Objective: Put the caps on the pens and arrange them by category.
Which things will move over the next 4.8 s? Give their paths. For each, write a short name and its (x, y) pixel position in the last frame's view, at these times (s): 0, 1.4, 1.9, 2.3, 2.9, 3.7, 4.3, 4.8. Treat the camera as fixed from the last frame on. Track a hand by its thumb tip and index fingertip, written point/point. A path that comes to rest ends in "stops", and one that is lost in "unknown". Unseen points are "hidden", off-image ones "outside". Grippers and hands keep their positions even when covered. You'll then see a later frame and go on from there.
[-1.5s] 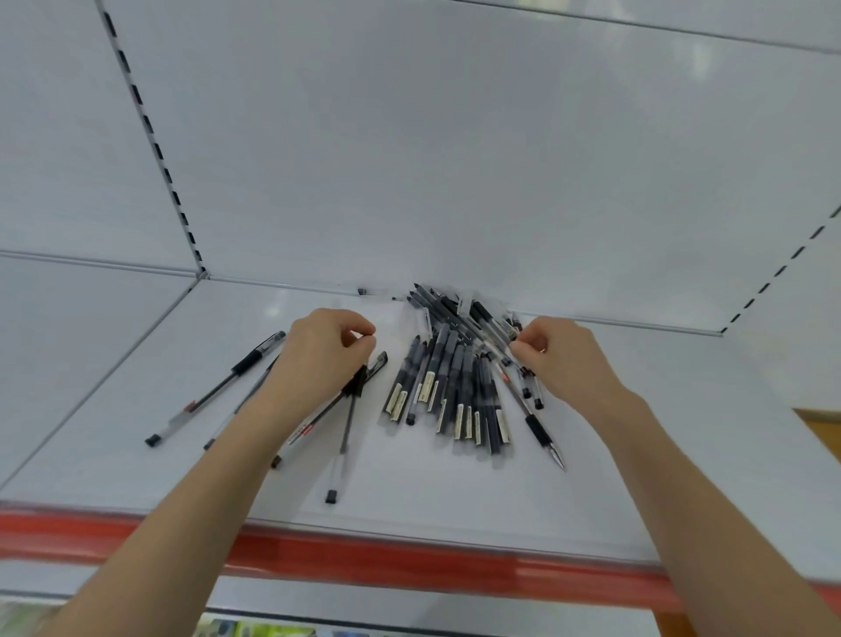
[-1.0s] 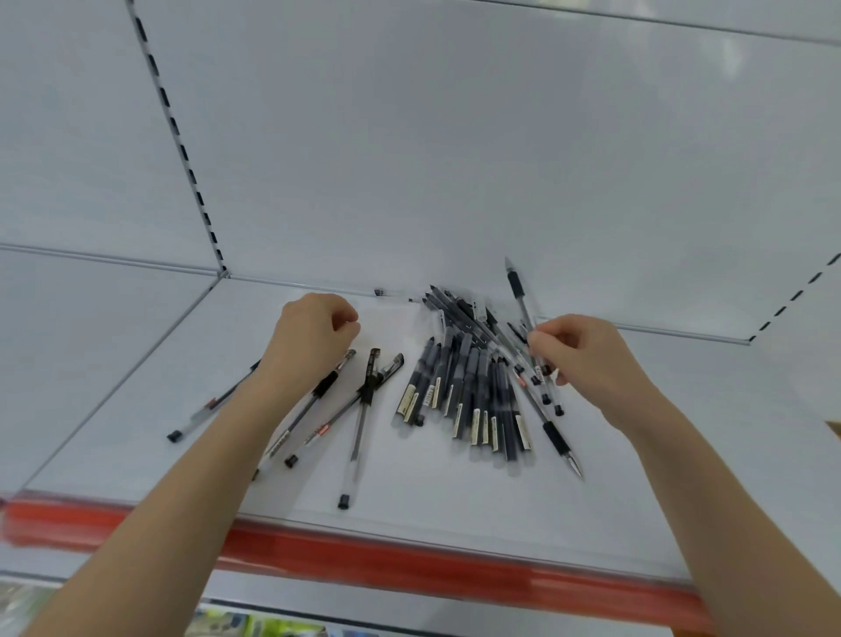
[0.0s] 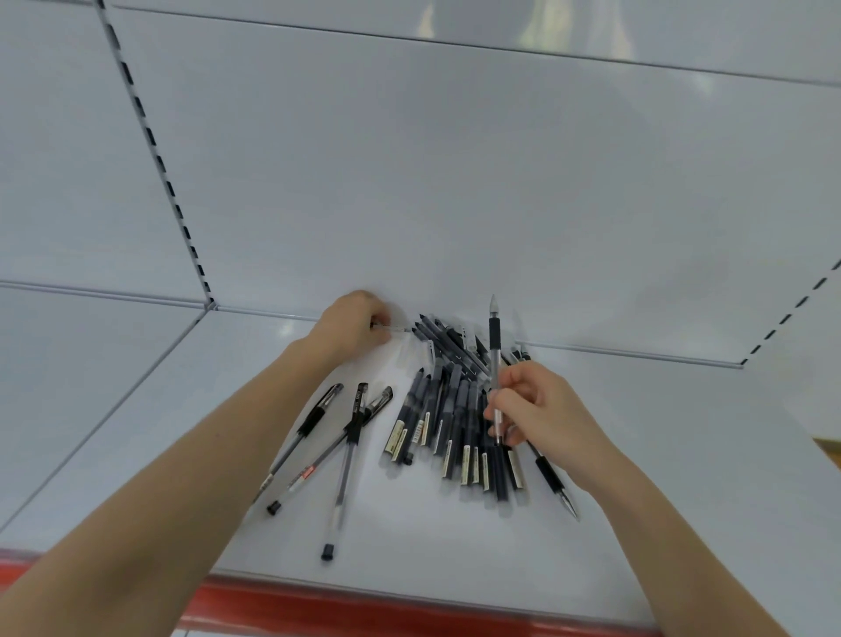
clear gel pen with black grip: (497, 370) (506, 359) (485, 380) (491, 394) (354, 460) (332, 462) hidden hidden
clear pen cap with black clip: (384, 326) (399, 316) (432, 317) (448, 331) (368, 376) (381, 414) hidden hidden
clear gel pen with black grip: hidden hidden hidden hidden (529, 398) (505, 386) (548, 392) (579, 402)
left hand: (383, 330)/(380, 327) (406, 325)/(418, 308) (429, 318)/(440, 291) (449, 326)/(452, 310) (383, 364)/(386, 352) (324, 340)/(325, 333) (460, 318)/(462, 314) (519, 363)/(521, 362)
right hand: (490, 394)/(484, 388) (501, 374)/(495, 381) (479, 392)/(471, 403) (478, 402)/(475, 424) (501, 359)/(504, 366) (501, 388)/(500, 395) (543, 393)/(544, 388) (576, 402)/(580, 397)

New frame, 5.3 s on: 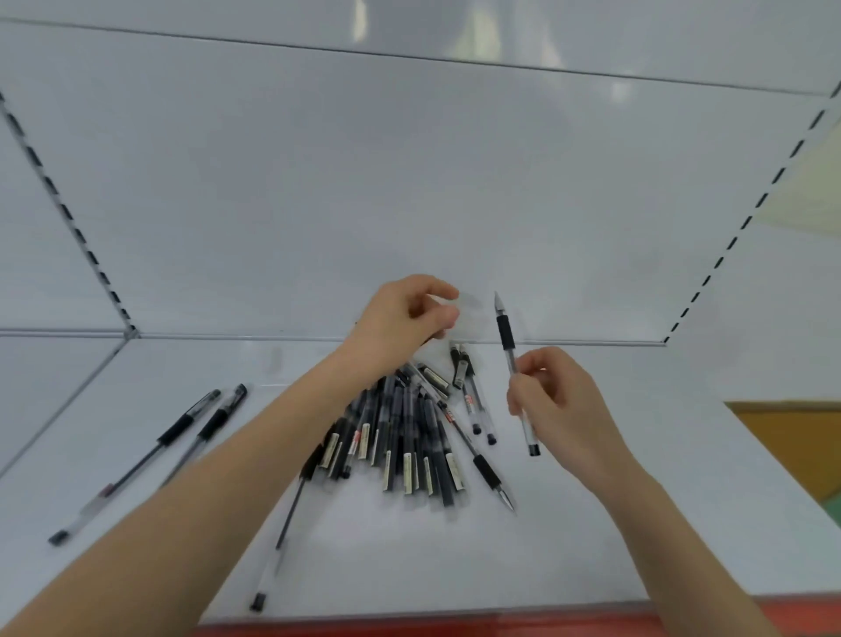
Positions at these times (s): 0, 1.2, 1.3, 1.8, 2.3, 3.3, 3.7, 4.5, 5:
clear gel pen with black grip: (516, 374) (424, 408) (423, 411) (314, 452) (276, 478) hidden hidden hidden (265, 481)
clear pen cap with black clip: hidden (392, 336) (394, 337) (331, 368) (292, 402) hidden hidden hidden (283, 408)
clear gel pen with black grip: (467, 394) (467, 394) (467, 394) (467, 394) (463, 393) (358, 413) (341, 402) (343, 414) (237, 453)
clear pen cap with black clip: hidden hidden hidden hidden hidden (450, 377) (426, 334) (410, 365) (258, 416)
clear gel pen with black grip: (480, 399) (480, 399) (480, 399) (480, 399) (480, 399) (480, 399) (480, 399) (480, 399) (460, 379)
left hand: (455, 305)/(460, 301) (378, 305)/(376, 310) (383, 306)/(379, 305) (337, 364)/(340, 344) (311, 390)/(298, 361) (372, 371)/(373, 390) (361, 386)/(378, 391) (374, 396)/(367, 414) (266, 403)/(261, 392)
right hand: (513, 380)/(509, 377) (407, 412)/(412, 429) (407, 418)/(413, 429) (486, 384)/(488, 399) (471, 401)/(494, 414) (449, 379)/(452, 382) (445, 314)/(426, 317) (431, 344)/(411, 338) (467, 394)/(475, 405)

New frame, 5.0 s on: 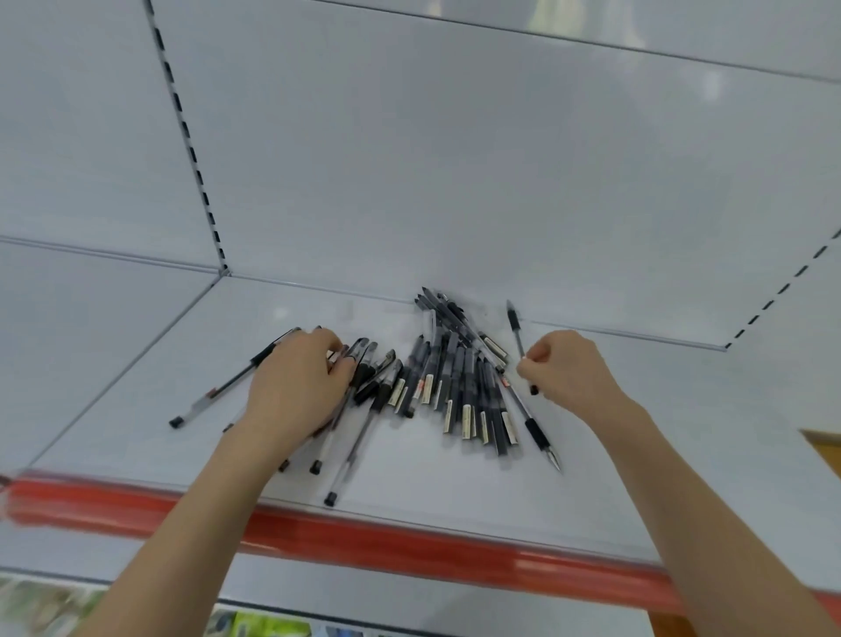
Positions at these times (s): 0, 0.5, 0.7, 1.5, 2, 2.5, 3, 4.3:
clear gel pen with black grip: (522, 348) (406, 349) (390, 354) (372, 362) (396, 336) (412, 341) (400, 349) hidden
clear pen cap with black clip: hidden hidden hidden (448, 299) (462, 246) (450, 279) (443, 297) hidden
capped clear gel pen with black grip: (297, 406) (297, 406) (297, 406) (297, 406) (297, 406) (297, 406) (297, 406) (263, 386)
left hand: (347, 342)/(340, 333) (407, 317)/(404, 338) (394, 324)/(392, 341) (380, 329)/(381, 347) (409, 323)/(405, 337) (427, 326)/(426, 338) (414, 339)/(419, 346) (347, 369)/(339, 356)
right hand: (524, 364)/(530, 375) (451, 358)/(442, 357) (476, 316)/(460, 308) (452, 297)/(462, 301) (452, 254)/(450, 249) (453, 274)/(448, 257) (444, 295)/(441, 281) (463, 297)/(450, 294)

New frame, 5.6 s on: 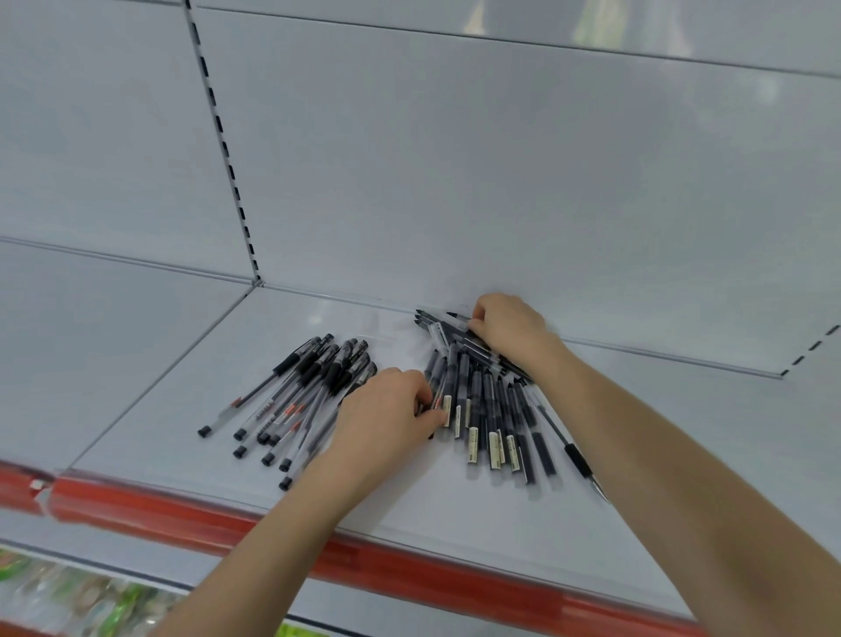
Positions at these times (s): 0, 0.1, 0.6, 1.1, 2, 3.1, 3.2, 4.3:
clear gel pen with black grip: (439, 394) (440, 392) (435, 391) (437, 389) (431, 362) (408, 408) (389, 426) hidden
clear pen cap with black clip: (461, 317) (463, 319) (464, 322) (460, 323) (527, 297) (457, 360) (438, 376) hidden
left hand: (446, 397)/(433, 393) (450, 397)/(439, 396) (456, 406)/(432, 412) (468, 408)/(428, 424) (403, 379)/(412, 382) (405, 415)/(404, 438) (393, 419)/(388, 441) (432, 400)/(412, 401)
right hand: (472, 316)/(477, 322) (470, 318)/(476, 324) (472, 320)/(469, 326) (470, 329)/(469, 323) (551, 287)/(535, 289) (466, 339)/(454, 341) (466, 327)/(456, 329) (470, 294)/(465, 294)

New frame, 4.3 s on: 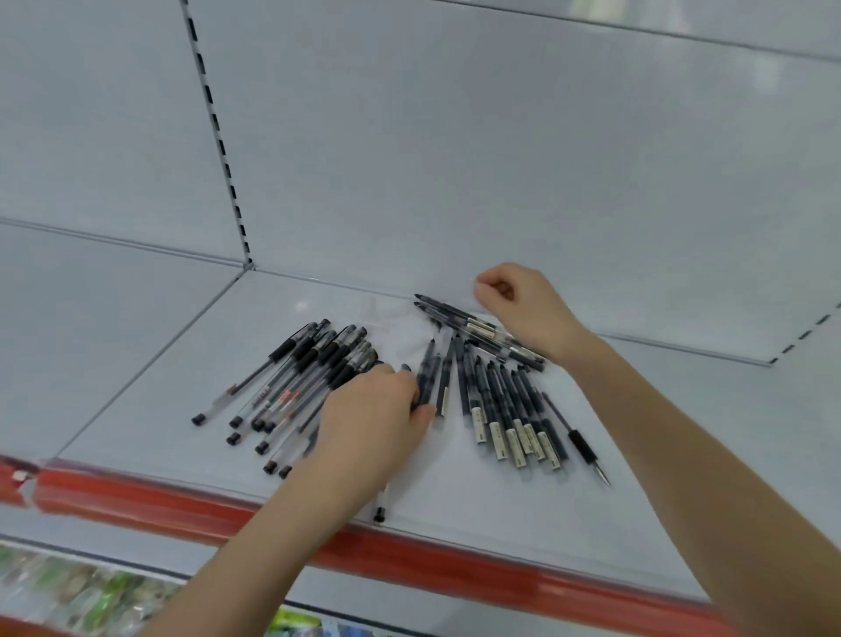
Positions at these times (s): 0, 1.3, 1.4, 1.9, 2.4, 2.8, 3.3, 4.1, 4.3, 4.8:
dark gray rollerball pen: (422, 382) (478, 353) (481, 353) (467, 361) (358, 428) hidden hidden hidden hidden hidden
translucent pen cap: (486, 292) (558, 275) (547, 282) (513, 306) (378, 383) hidden hidden hidden hidden hidden
dark gray rollerball pen: (444, 378) (444, 378) (444, 378) (444, 378) (444, 378) (444, 378) (447, 362) (474, 345) (479, 349) (488, 358)
translucent pen cap: hidden hidden hidden hidden hidden hidden (547, 311) (559, 301) (569, 304) (562, 295)
left hand: (436, 387)/(415, 388) (469, 361)/(464, 377) (472, 361)/(468, 374) (469, 362)/(463, 378) (371, 400)/(356, 414) (407, 376)/(395, 381) (431, 348)/(420, 359) (461, 350)/(462, 361) (465, 355)/(467, 364) (476, 361)/(476, 370)
right hand: (474, 280)/(468, 279) (562, 264)/(571, 244) (553, 269)/(561, 247) (518, 294)/(521, 281) (464, 323)/(462, 319) (463, 308)/(463, 309) (537, 308)/(543, 297) (552, 289)/(538, 279) (561, 282)/(550, 261) (566, 270)/(577, 272)

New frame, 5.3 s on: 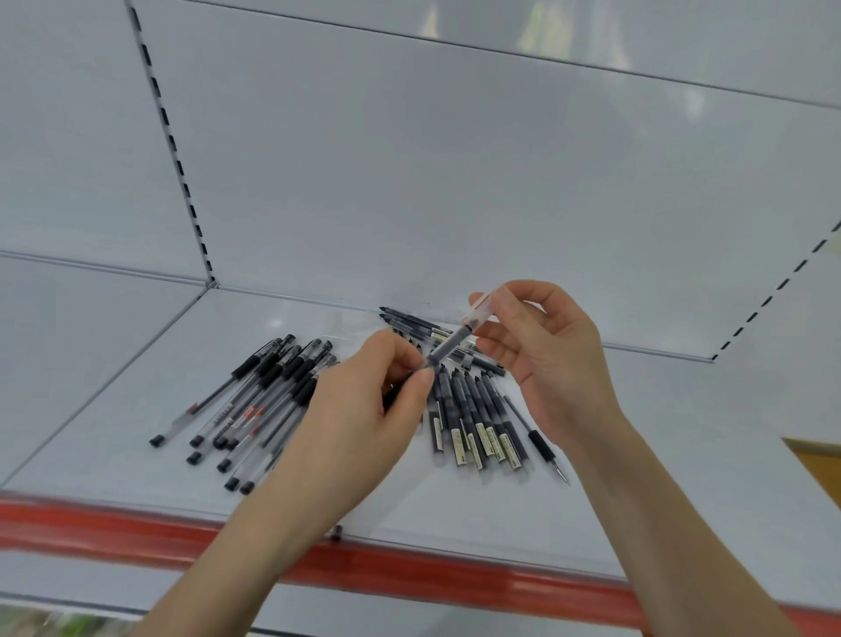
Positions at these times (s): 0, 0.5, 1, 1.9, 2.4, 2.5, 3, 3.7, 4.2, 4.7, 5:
dark gray rollerball pen: (420, 368) (400, 392) (326, 459) (300, 460) stops
translucent pen cap: (480, 313) (440, 347) (355, 423) (344, 419) stops
dark gray rollerball pen: hidden hidden (407, 384) (461, 350) (473, 339) (465, 342) (460, 346) (429, 358) (381, 370) (265, 384) hidden
translucent pen cap: hidden hidden hidden (381, 348) (400, 304) (398, 303) (387, 298) (403, 295) (361, 298) (300, 352) hidden
dark gray rollerball pen: hidden hidden (390, 381) (390, 381) (390, 381) (390, 381) (390, 381) (390, 381) (390, 380) (389, 380) (416, 374)
left hand: (431, 367)/(430, 375) (408, 387)/(405, 395) (351, 419)/(336, 416) (379, 350)/(377, 349) (402, 307)/(416, 300) (396, 306)/(411, 295) (385, 282)/(392, 297) (392, 278)/(398, 270) (361, 294)/(363, 280) (302, 350)/(302, 326) (308, 325)/(308, 313)
right hand: (492, 289)/(498, 292) (451, 327)/(449, 324) (413, 354)/(431, 365) (460, 330)/(454, 335) (467, 344)/(461, 343) (461, 347)/(451, 346) (457, 347)/(451, 356) (430, 357)/(419, 375) (427, 339)/(422, 360) (385, 387)/(415, 379) (414, 368)/(425, 377)

